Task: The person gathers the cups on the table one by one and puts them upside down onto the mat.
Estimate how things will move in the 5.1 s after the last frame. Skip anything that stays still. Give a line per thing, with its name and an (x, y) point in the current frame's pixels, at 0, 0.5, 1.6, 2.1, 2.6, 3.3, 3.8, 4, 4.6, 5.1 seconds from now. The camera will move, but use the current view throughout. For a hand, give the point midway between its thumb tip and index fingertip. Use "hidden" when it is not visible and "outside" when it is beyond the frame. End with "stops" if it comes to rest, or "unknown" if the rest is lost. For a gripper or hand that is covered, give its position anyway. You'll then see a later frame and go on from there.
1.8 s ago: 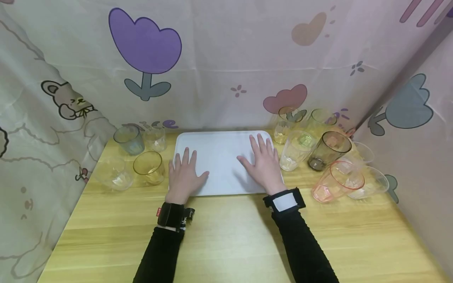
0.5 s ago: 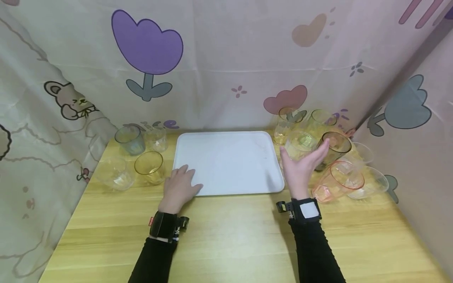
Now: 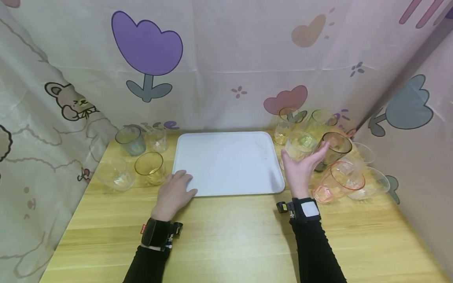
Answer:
tall clear tumbler: (298, 148) (297, 148) (297, 144) (271, 143) (238, 156) (220, 166) (219, 158) (215, 152) (202, 146) (200, 144)
left hand: (194, 185) (194, 185) (195, 185) (199, 180) (214, 173) (217, 175) (212, 166) (209, 161) (202, 149) (200, 142)
right hand: (311, 145) (310, 146) (308, 142) (288, 142) (258, 153) (240, 161) (250, 153) (261, 151) (282, 164) (286, 170)

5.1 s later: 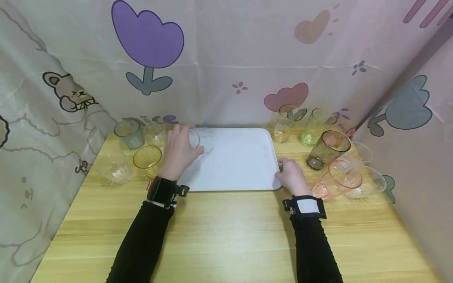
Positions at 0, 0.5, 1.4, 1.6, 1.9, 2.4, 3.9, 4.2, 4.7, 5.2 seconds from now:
tall clear tumbler: (199, 140) (196, 134) (188, 130) (188, 131) (189, 130) (186, 128) stops
left hand: (199, 138) (195, 122) (189, 115) (190, 115) (189, 113) (196, 118) (225, 192) stops
right hand: (284, 168) (285, 169) (285, 169) (285, 170) (285, 170) (285, 170) (284, 170) (282, 170) (288, 149) (327, 148)

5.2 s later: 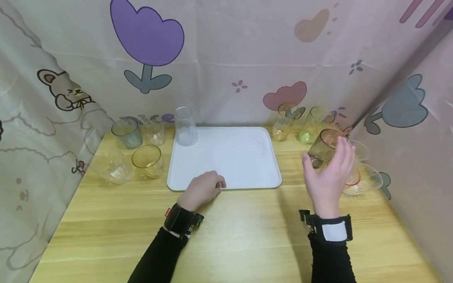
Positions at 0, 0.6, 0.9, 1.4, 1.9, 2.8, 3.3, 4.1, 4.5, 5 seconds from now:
tall pink tumbler: (347, 178) (347, 178) (333, 177) (333, 177) (321, 165) (244, 140) (223, 149) (216, 143) (210, 140) (193, 138)
left hand: (226, 192) (225, 192) (225, 192) (225, 192) (223, 192) (220, 160) (220, 160) (209, 153) (202, 148) (190, 137)
right hand: (327, 147) (357, 169) (350, 173) (342, 175) (330, 161) (258, 136) (241, 144) (248, 147) (274, 145) (279, 160)

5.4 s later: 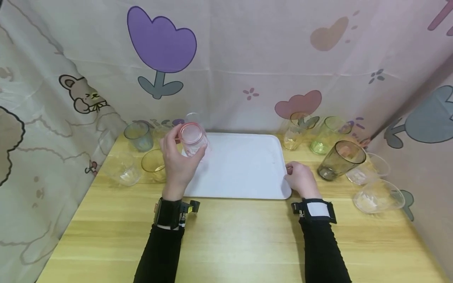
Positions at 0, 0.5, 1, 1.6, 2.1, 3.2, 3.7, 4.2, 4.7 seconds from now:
tall pink tumbler: (195, 141) (195, 145) (195, 148) stops
left hand: (195, 135) (198, 138) (196, 141) (192, 141) (191, 140) (241, 158) (258, 197) (252, 200) (252, 200)

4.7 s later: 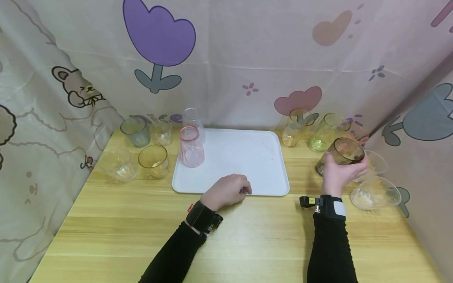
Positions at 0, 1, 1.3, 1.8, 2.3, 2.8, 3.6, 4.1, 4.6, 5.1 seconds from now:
tall smoky gray tumbler: (340, 156) (329, 148) (315, 140) (283, 140) (262, 146) (255, 149) (243, 142) (218, 142) (211, 159) (199, 169)
left hand: (250, 197) (255, 183) (256, 171) (253, 160) (250, 157) (249, 159) (239, 150) (219, 140) (218, 151) (209, 159)
right hand: (354, 152) (347, 146) (336, 141) (304, 136) (283, 136) (273, 139) (283, 145) (291, 161) (290, 170) (291, 170)

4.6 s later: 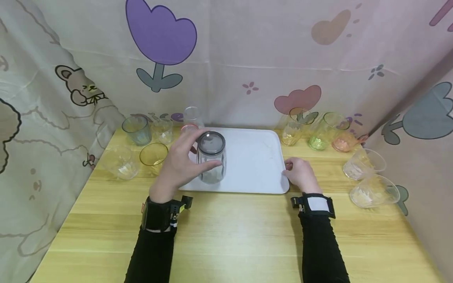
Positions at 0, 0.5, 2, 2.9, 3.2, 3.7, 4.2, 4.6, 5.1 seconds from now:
tall smoky gray tumbler: (212, 156) (200, 166) (187, 167) stops
left hand: (218, 148) (209, 157) (191, 154) (231, 155) (245, 169) (251, 187) (249, 192) stops
right hand: (290, 168) (290, 169) (290, 169) (289, 162) (290, 157) (311, 144) (350, 149) (388, 173) (395, 185)

